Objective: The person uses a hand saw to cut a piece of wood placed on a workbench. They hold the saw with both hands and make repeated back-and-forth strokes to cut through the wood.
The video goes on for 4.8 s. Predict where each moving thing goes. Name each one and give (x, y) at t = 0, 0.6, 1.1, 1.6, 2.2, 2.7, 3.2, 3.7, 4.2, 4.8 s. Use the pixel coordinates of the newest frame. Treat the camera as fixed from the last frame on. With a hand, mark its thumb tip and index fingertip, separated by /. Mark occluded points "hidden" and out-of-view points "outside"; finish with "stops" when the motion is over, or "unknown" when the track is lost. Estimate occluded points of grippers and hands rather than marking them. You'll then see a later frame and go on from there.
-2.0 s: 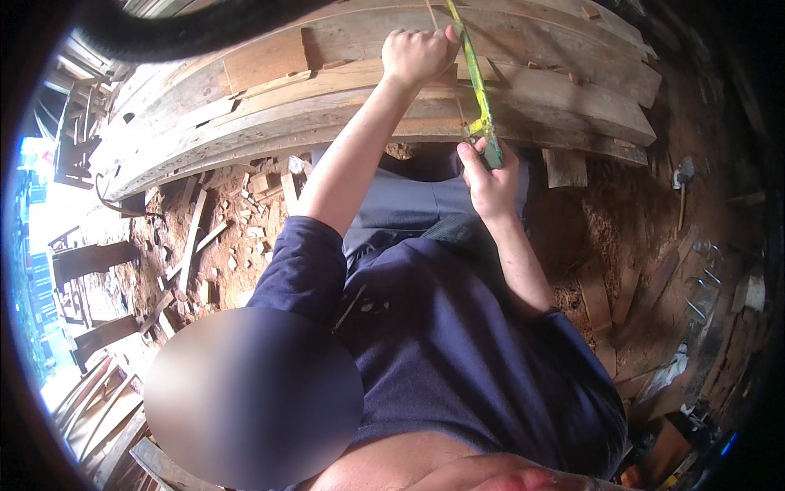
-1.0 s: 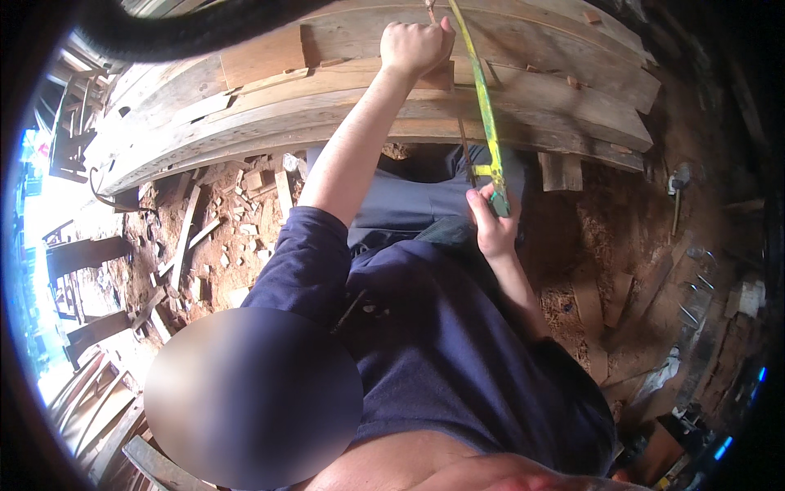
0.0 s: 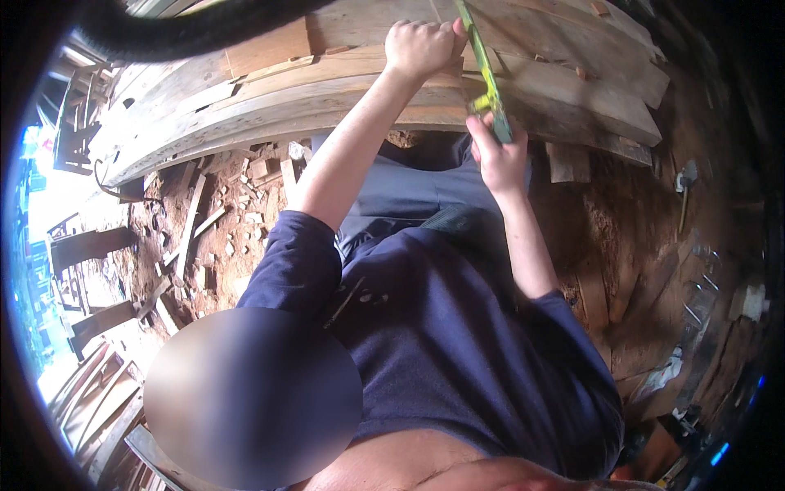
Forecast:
yellow-green hacksaw: (485, 68) (488, 89) (492, 98) (488, 102) (486, 94) (481, 69) (488, 71) (499, 102) (488, 81) (487, 75)
left hand: (459, 22)/(438, 46) (456, 16)/(436, 41) (455, 20)/(435, 44) (443, 10)/(424, 33) (452, 12)/(429, 37) (450, 16)/(434, 39) (460, 24)/(442, 47) (451, 14)/(434, 38) stops
right hand: (470, 120)/(481, 135) (479, 156)/(486, 170) (481, 171)/(485, 183) (478, 178)/(484, 193) (471, 170)/(481, 184) (465, 124)/(474, 142) (478, 128)/(485, 146) (492, 177)/(498, 195) (467, 152)/(480, 163) (469, 136)/(481, 153)

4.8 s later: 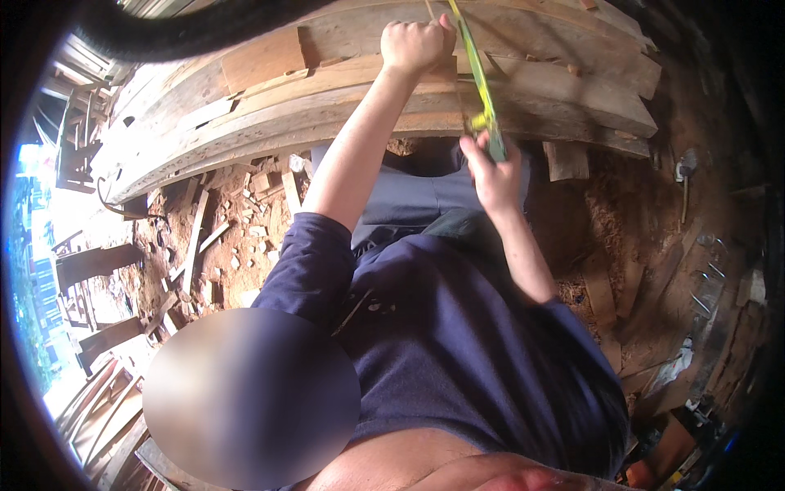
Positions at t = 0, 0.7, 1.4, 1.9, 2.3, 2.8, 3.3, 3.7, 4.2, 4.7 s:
yellow-green hacksaw: (478, 79) (479, 93) (488, 101) (481, 80) (485, 70) (481, 74) (487, 86) (489, 100) (486, 99) (483, 82)
left hand: (442, 20)/(429, 44) (435, 18)/(420, 42) (440, 16)/(421, 41) (450, 25)/(433, 49) (455, 29)/(436, 56) (453, 33)/(435, 58) (449, 26)/(432, 51) (443, 19)/(426, 45) (436, 18)/(420, 43) (445, 25)/(428, 49)
right hand: (465, 140)/(478, 156) (463, 167)/(475, 179) (474, 176)/(486, 190) (462, 139)/(474, 148) (469, 116)/(480, 128) (469, 122)/(476, 139) (478, 147)/(488, 160) (472, 169)/(483, 179) (477, 172)/(486, 182) (469, 135)/(479, 150)

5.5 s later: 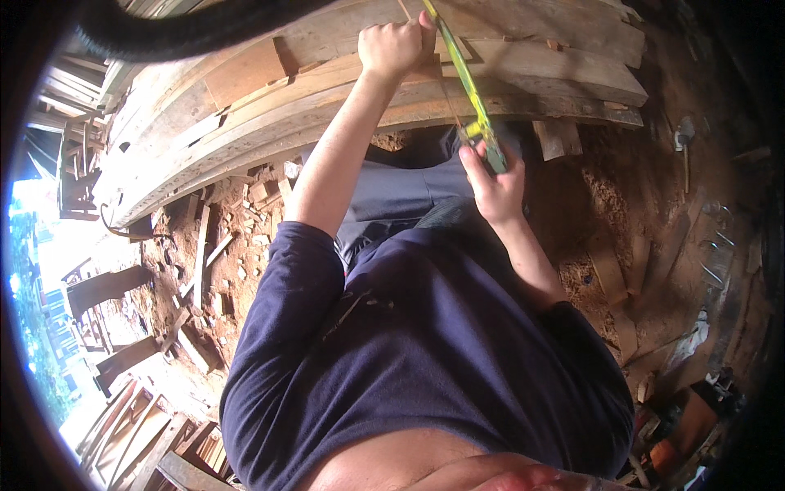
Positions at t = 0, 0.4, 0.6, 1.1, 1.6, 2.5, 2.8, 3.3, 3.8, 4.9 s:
yellow-green hacksaw: (467, 81) (465, 70) (469, 64) (454, 51) (454, 58) (466, 59) (466, 57) (454, 43) (455, 39) (458, 57)
left hand: (423, 16)/(408, 43) (435, 23)/(421, 45) (441, 24)/(426, 48) (419, 14)/(408, 38) (393, 16)/(383, 39) (415, 21)/(408, 39) (410, 13)/(401, 35) stops
right hand: (463, 149)/(473, 159) (449, 129)/(461, 138) (455, 119)/(466, 128) (448, 114)/(459, 125) (448, 120)/(460, 133) (455, 117)/(468, 129) (461, 123)/(471, 133) (454, 122)/(464, 132) (457, 113)/(467, 122) (450, 121)/(463, 131)

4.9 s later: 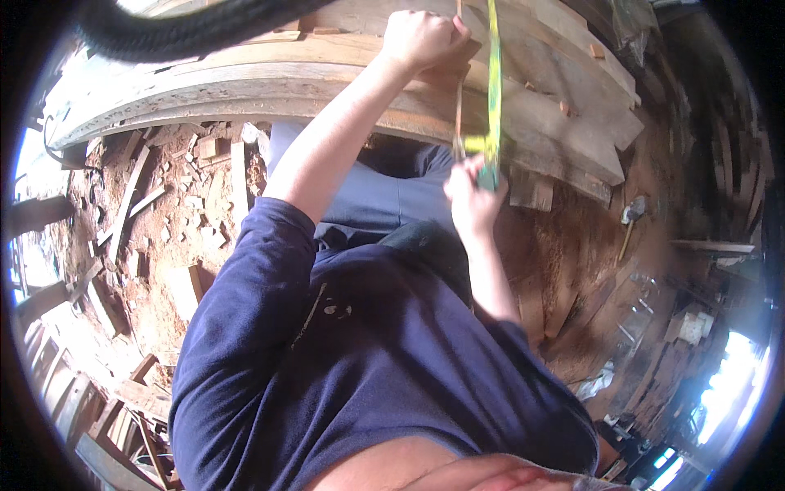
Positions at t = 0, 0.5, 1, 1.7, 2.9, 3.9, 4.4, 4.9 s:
yellow-green hacksaw: (494, 91) (493, 74) (496, 98) (498, 100) (493, 97) (493, 88) (483, 71) (483, 88)
left hand: (462, 24)/(436, 38) (461, 25)/(438, 39) (466, 26)/(440, 38) (463, 27)/(440, 40) (461, 24)/(435, 39) (453, 23)/(433, 36) (452, 24)/(429, 39) (442, 17)/(420, 36)
right hand: (456, 148)/(466, 163) (459, 156)/(468, 168) (459, 157)/(470, 172) (460, 156)/(472, 166) (459, 158)/(472, 171) (456, 168)/(469, 181) (441, 153)/(453, 166) (441, 165)/(452, 174)

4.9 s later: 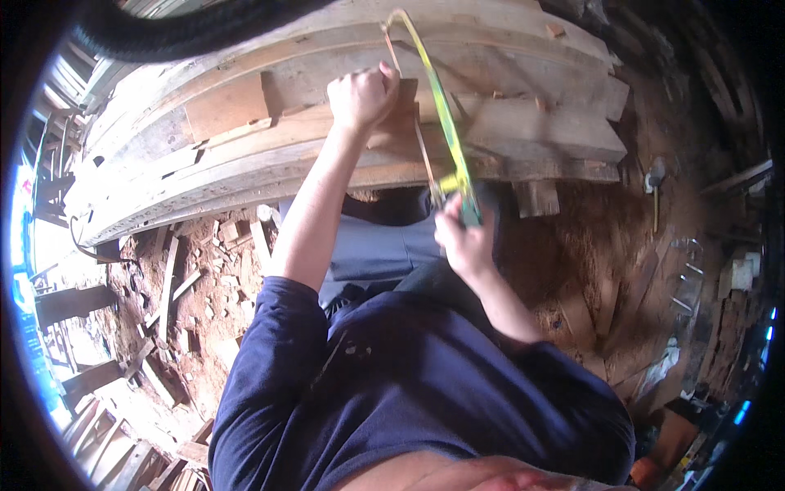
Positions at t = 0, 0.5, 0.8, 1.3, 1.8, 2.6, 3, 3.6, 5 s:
yellow-green hacksaw: (445, 118) (433, 112) (432, 104) (431, 97) (428, 119) (436, 138) (433, 137) (434, 124) (434, 113)
right hand: (429, 205)/(442, 211) (421, 182)/(433, 196) (419, 182)/(430, 188) (418, 173)/(428, 181) (426, 211)/(438, 218) (424, 208)/(438, 217) (419, 206)/(430, 215) (428, 197)/(437, 205) (429, 201)/(438, 212)

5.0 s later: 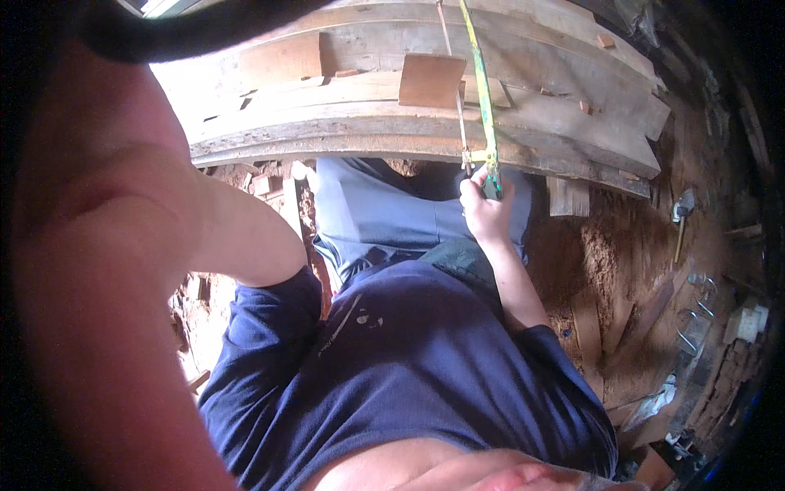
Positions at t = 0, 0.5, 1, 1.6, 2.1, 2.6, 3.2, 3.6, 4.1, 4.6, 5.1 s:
yellow-green hacksaw: (483, 96) (485, 103) (484, 106) (486, 110) (486, 108) (487, 108) (488, 106) (488, 105) (480, 107) (490, 122) (499, 110)
right hand: (466, 179)/(475, 191) (464, 182)/(474, 193) (465, 183)/(473, 192) (465, 183)/(473, 191) (466, 183)/(473, 191) (466, 182)/(474, 190) (469, 181)/(476, 191) (468, 181)/(475, 189) (459, 180)/(467, 188) (471, 198)/(479, 205) (476, 184)/(484, 193)

